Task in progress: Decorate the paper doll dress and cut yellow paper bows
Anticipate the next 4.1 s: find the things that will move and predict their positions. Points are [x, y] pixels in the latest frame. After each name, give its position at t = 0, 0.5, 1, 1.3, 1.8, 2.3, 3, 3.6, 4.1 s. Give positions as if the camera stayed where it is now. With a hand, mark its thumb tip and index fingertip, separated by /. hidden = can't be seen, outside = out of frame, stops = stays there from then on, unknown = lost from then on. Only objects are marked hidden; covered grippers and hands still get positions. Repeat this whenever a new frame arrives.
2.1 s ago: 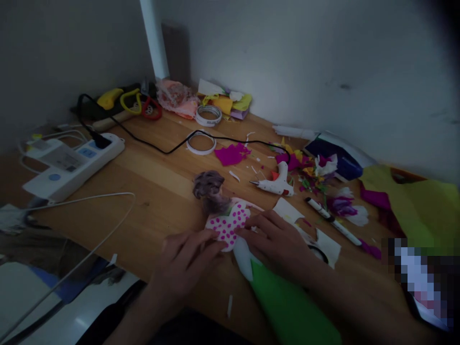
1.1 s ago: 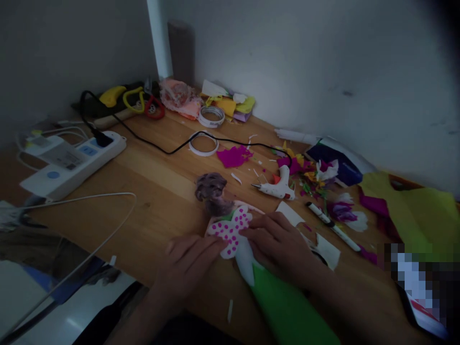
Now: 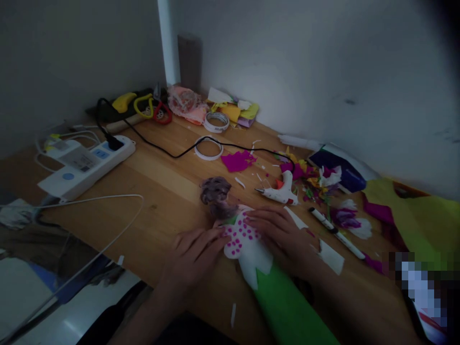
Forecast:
doll in green and white paper dress: [257, 268] [264, 270] [265, 267] [264, 268] [262, 267] [263, 268] [382, 311] hidden hidden
white paper wings with pink dots: [239, 234] [243, 231] [244, 231] [243, 232] [238, 234] [238, 234] [324, 248] outside [426, 276]
left hand: [217, 248]/[228, 238] [228, 258]/[242, 246] [219, 250]/[237, 239] [220, 248]/[239, 237] [211, 247]/[211, 242] [210, 237]/[208, 241] [352, 228]/[319, 186] [459, 256]/[433, 216] unknown
right hand: [260, 236]/[245, 225] [271, 241]/[253, 235] [269, 236]/[255, 230] [253, 215]/[246, 206] [244, 208]/[245, 202] [246, 205]/[251, 218] [352, 193]/[336, 200] outside outside

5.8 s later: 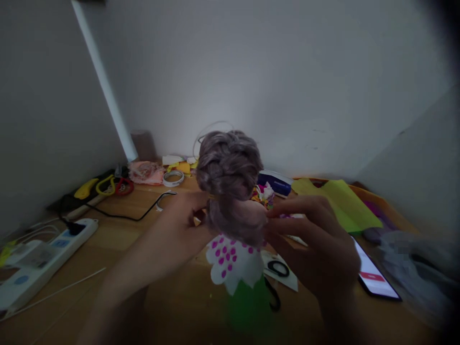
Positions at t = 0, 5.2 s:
doll in green and white paper dress: [237, 261] [212, 306]
white paper wings with pink dots: [231, 252] [178, 278]
left hand: [232, 217]/[242, 212] [165, 299]/[175, 292]
right hand: [263, 225]/[266, 232] [227, 318]/[218, 297]

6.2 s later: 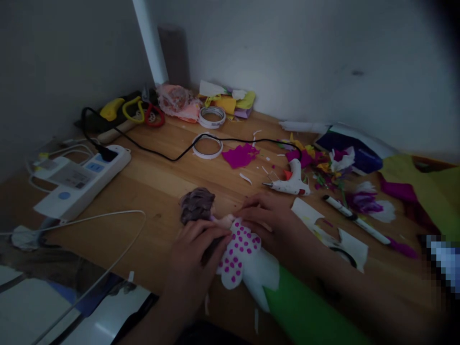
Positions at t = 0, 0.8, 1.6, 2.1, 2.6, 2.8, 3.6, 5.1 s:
white hot glue gun: [292, 183] [288, 184] [304, 188] [310, 211] [279, 211] [281, 212] [273, 212] [297, 194]
right hand: [247, 220]/[236, 218] [298, 182]/[282, 178] [324, 174]/[295, 173] [298, 199]/[294, 199] [293, 214]/[299, 218] [286, 220]/[294, 216] [283, 219]/[295, 216] [297, 210]/[293, 204]

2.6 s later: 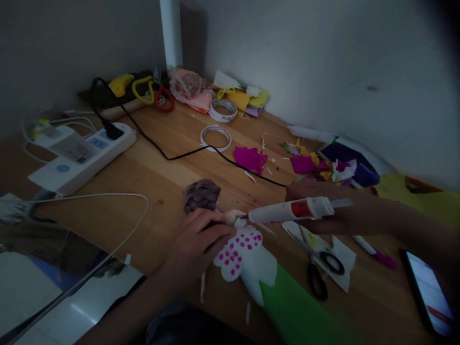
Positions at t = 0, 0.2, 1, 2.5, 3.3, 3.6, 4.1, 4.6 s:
white hot glue gun: [290, 210] [292, 212] [284, 210] [307, 196] [335, 213] [338, 263] [310, 291] [299, 289]
left hand: [230, 233]/[236, 232] [230, 234]/[236, 233] [231, 235]/[235, 233] [231, 240]/[239, 227] [225, 281]/[232, 271] [226, 266]/[232, 264] [232, 257]/[234, 256] [232, 255]/[233, 253]
right hand: [299, 215]/[306, 219] [292, 220]/[300, 218] [290, 218]/[303, 217] [303, 212]/[297, 206] [317, 227]/[318, 223] [316, 253]/[328, 257] [303, 261]/[311, 274] [299, 263]/[309, 275]

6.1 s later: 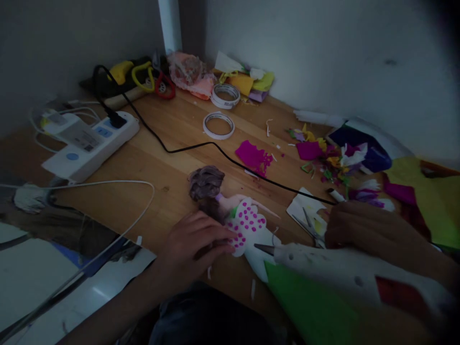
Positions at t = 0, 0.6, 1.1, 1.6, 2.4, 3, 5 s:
doll in green and white paper dress: [268, 260] [268, 260] [268, 260] [268, 260] [264, 253] [263, 253] [288, 263]
white hot glue gun: [349, 280] [345, 215] [325, 177] [305, 165] [282, 152] stops
left hand: [235, 248]/[235, 240] [218, 260]/[229, 253] [219, 263]/[233, 253] [224, 255]/[232, 252] [220, 258]/[231, 254] [219, 260]/[232, 253] [238, 193]/[214, 202]
right hand: [332, 242]/[331, 250] [322, 223]/[327, 221] [311, 188]/[309, 185] unknown

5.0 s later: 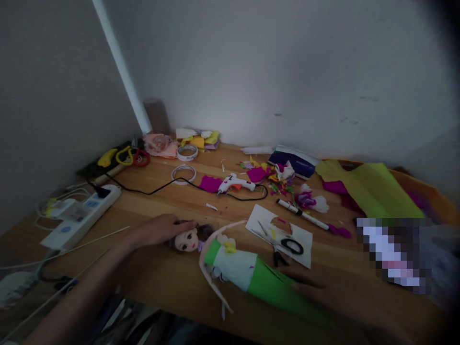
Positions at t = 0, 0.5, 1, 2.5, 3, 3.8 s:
doll in green and white paper dress: [248, 273] [232, 271] [227, 276] [226, 279] [230, 282] [231, 281]
left hand: [196, 224]/[183, 237] [192, 207]/[187, 215] [194, 220]/[188, 214] [203, 268]/[213, 254] [219, 280]/[225, 258] [222, 278]/[226, 258]

